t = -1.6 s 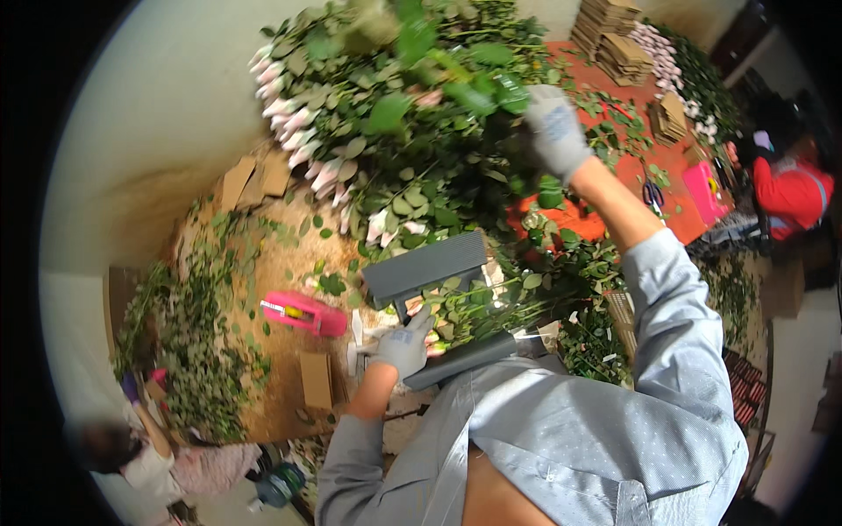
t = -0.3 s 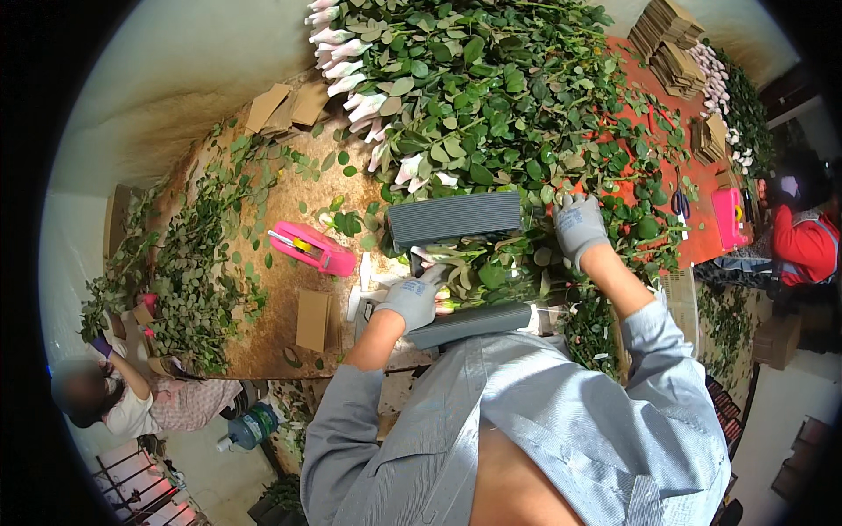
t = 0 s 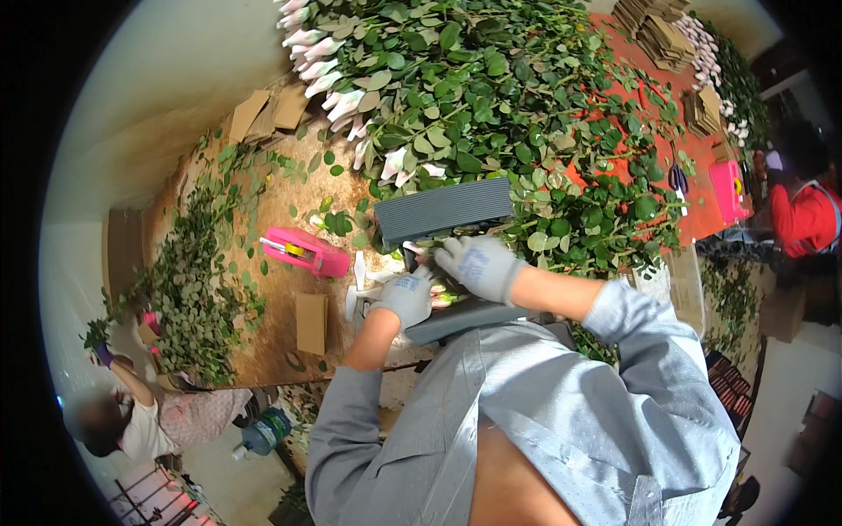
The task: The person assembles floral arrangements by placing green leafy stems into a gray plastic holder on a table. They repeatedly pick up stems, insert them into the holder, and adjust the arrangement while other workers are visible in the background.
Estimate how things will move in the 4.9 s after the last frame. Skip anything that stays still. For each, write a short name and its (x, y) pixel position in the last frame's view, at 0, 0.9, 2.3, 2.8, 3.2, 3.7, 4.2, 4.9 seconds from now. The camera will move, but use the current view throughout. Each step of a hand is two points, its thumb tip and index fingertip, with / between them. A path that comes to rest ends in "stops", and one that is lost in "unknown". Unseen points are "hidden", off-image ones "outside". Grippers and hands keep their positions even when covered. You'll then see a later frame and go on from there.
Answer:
leafy pale pink rose stem: (533, 247) (522, 235) hidden hidden hidden hidden hidden hidden
left hand: (429, 297)/(434, 277) (409, 258)/(406, 252) (432, 285)/(437, 260) (422, 292)/(433, 257) (422, 293)/(429, 257) (423, 292)/(430, 256) (412, 286)/(417, 260) (426, 310)/(429, 292)
right hand: (458, 268)/(449, 259) (445, 248)/(443, 239) (441, 252)/(428, 239) (570, 252)/(576, 254) (561, 252)/(568, 264) (561, 238)/(567, 241) (532, 268)/(527, 264) (448, 281)/(447, 272)

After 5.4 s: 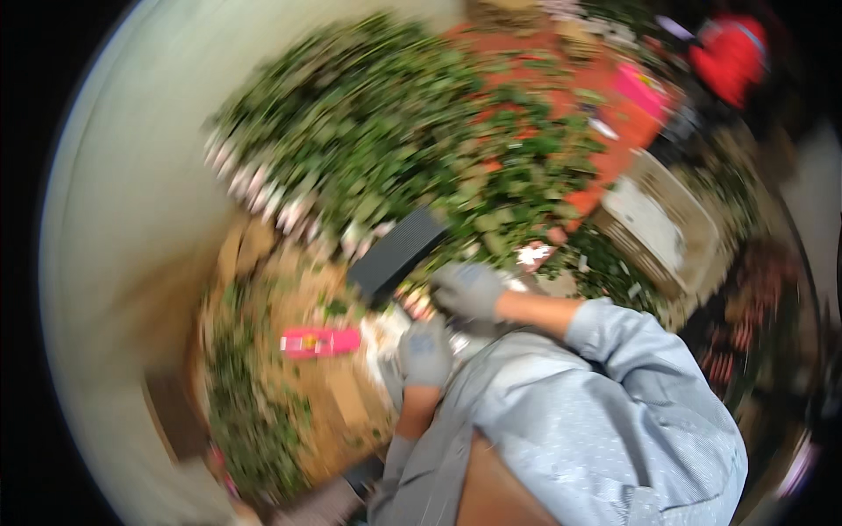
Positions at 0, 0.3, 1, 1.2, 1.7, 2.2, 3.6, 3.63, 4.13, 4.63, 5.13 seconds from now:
dark gray corrugated sheet: hidden hidden hidden hidden hidden hidden (490, 312) (490, 311) (508, 357) (503, 488) (245, 406)
left hand: (445, 334)/(439, 327) (448, 352)/(430, 325) (442, 356)/(426, 335) (427, 368)/(408, 346) outside outside (644, 397)/(640, 397) (645, 395)/(641, 395) (622, 407)/(601, 411) (532, 479)/(509, 481) (330, 511)/(309, 494)
right hand: (441, 292)/(435, 283) (445, 302)/(445, 296) (424, 293)/(413, 281) (479, 251)/(472, 240) (518, 286)/(510, 276) (542, 354)/(525, 356) (502, 308)/(491, 289) (501, 307)/(489, 289) (531, 369)/(527, 367) (561, 470)/(528, 450) (420, 346)/(404, 347)

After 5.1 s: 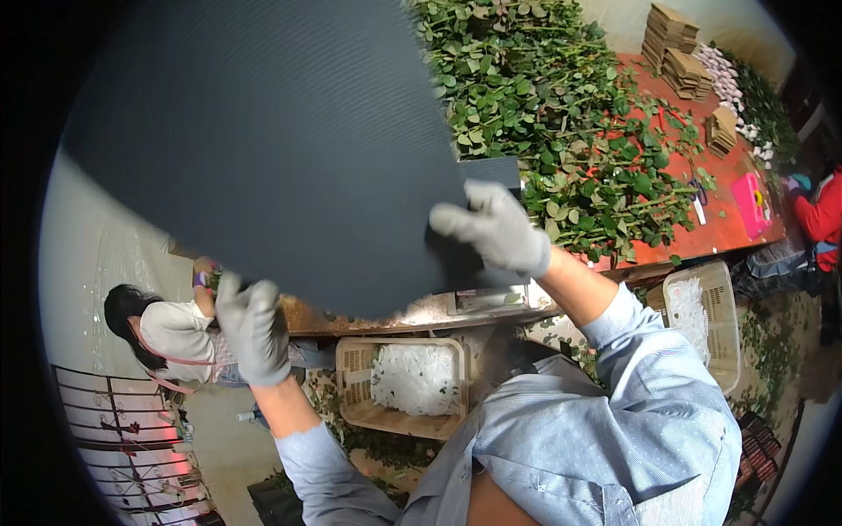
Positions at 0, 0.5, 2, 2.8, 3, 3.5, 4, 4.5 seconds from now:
dark gray corrugated sheet: (289, 164) (444, 118) (475, 173) (485, 171) (481, 179) (480, 190) (497, 224) (485, 217)
left hand: (270, 285)/(268, 270) (411, 194)/(415, 193) (458, 274)/(445, 276) (469, 274)/(457, 277) (467, 275)/(453, 280) (464, 209)/(464, 186) (500, 194)/(501, 219) (439, 173)/(438, 176)
right hand: (434, 213)/(424, 215) (515, 124)/(509, 117) (514, 191)/(515, 192) (503, 215)/(522, 220) (475, 236)/(477, 230) (469, 240)/(471, 236) (468, 249)/(472, 242) (474, 247)/(470, 240)

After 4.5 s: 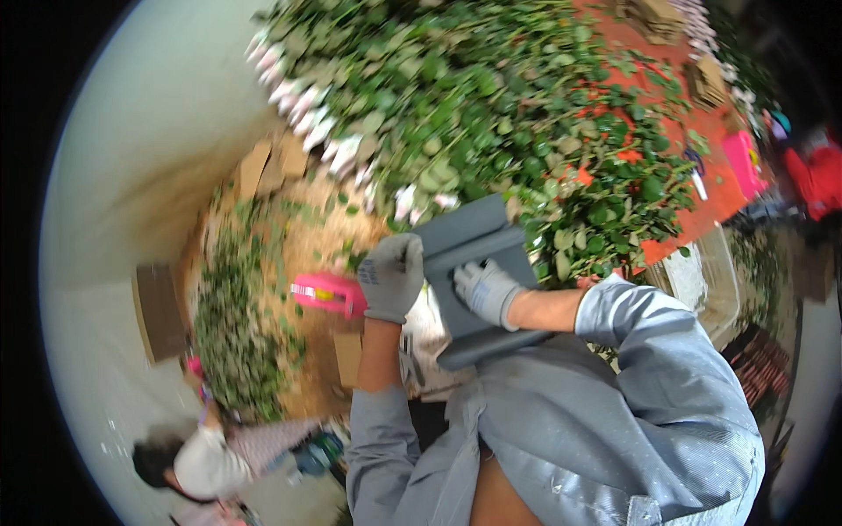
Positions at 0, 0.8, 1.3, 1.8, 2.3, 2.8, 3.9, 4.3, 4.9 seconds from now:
small brown cardboard piece: (347, 359) (353, 350) (314, 364) (467, 303) (471, 296) stops
leafy pale pink rose stem: hidden hidden hidden hidden hidden hidden (435, 109) (385, 63) (526, 269)
left hand: (414, 244)/(413, 247) (371, 359)/(332, 351) (337, 356)/(306, 354) (463, 306)/(463, 299) (458, 309)/(452, 298) (490, 349)/(479, 316) (482, 348)/(473, 315) (487, 349)/(477, 317) (489, 353)/(481, 324)
right hand: (473, 297)/(465, 288) (479, 285)/(469, 275) (479, 287)/(468, 276) (487, 298)/(467, 281) (473, 281)/(492, 287) (479, 283)/(493, 276) (449, 101)/(440, 92) (420, 63)/(379, 50) (541, 279)/(532, 266)

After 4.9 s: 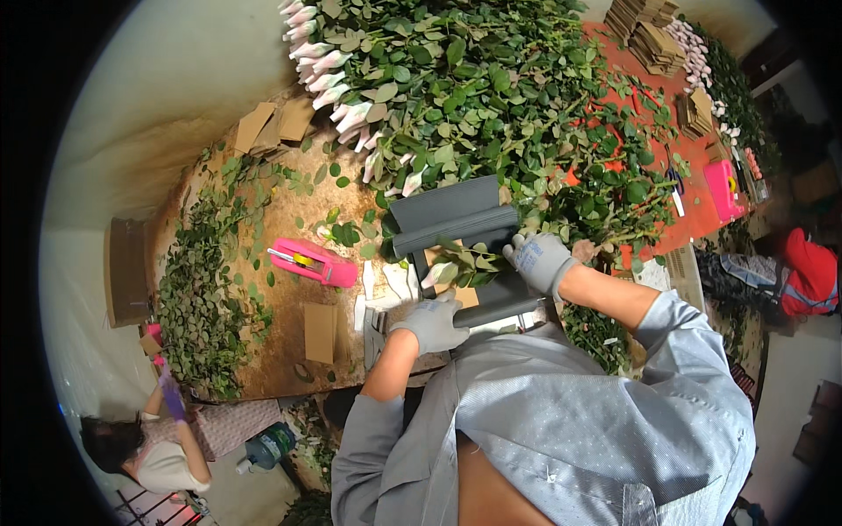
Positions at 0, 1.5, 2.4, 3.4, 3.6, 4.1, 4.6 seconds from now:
leafy pale pink rose stem: (507, 258) (523, 296) (523, 294) (513, 292) stops
leafy pale pink rose stem: hidden hidden hidden (472, 170) (481, 134) (518, 218) (564, 235)
left hand: (466, 334)/(458, 308) (434, 316)/(427, 315) (445, 347)/(446, 314) (447, 331)/(456, 311) stops
right hand: (522, 265)/(515, 253) (469, 299)/(455, 291) (465, 305)/(457, 301) (485, 173)/(482, 169) (494, 131)/(492, 127) (510, 228)/(509, 217) (561, 249)/(560, 237)

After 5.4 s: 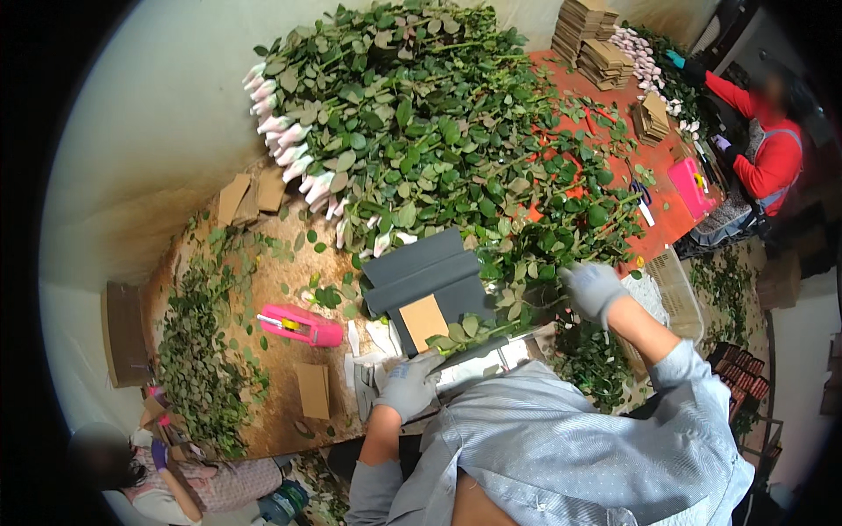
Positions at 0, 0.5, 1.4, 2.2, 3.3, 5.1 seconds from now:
leafy pale pink rose stem: hidden (382, 171) (437, 262) (380, 247) (489, 328) (478, 339)
right hand: (572, 295)/(571, 289) (383, 184)/(381, 180) (424, 307)/(412, 291) (385, 288)/(384, 275) (449, 337)/(436, 330) (409, 179)/(408, 175)

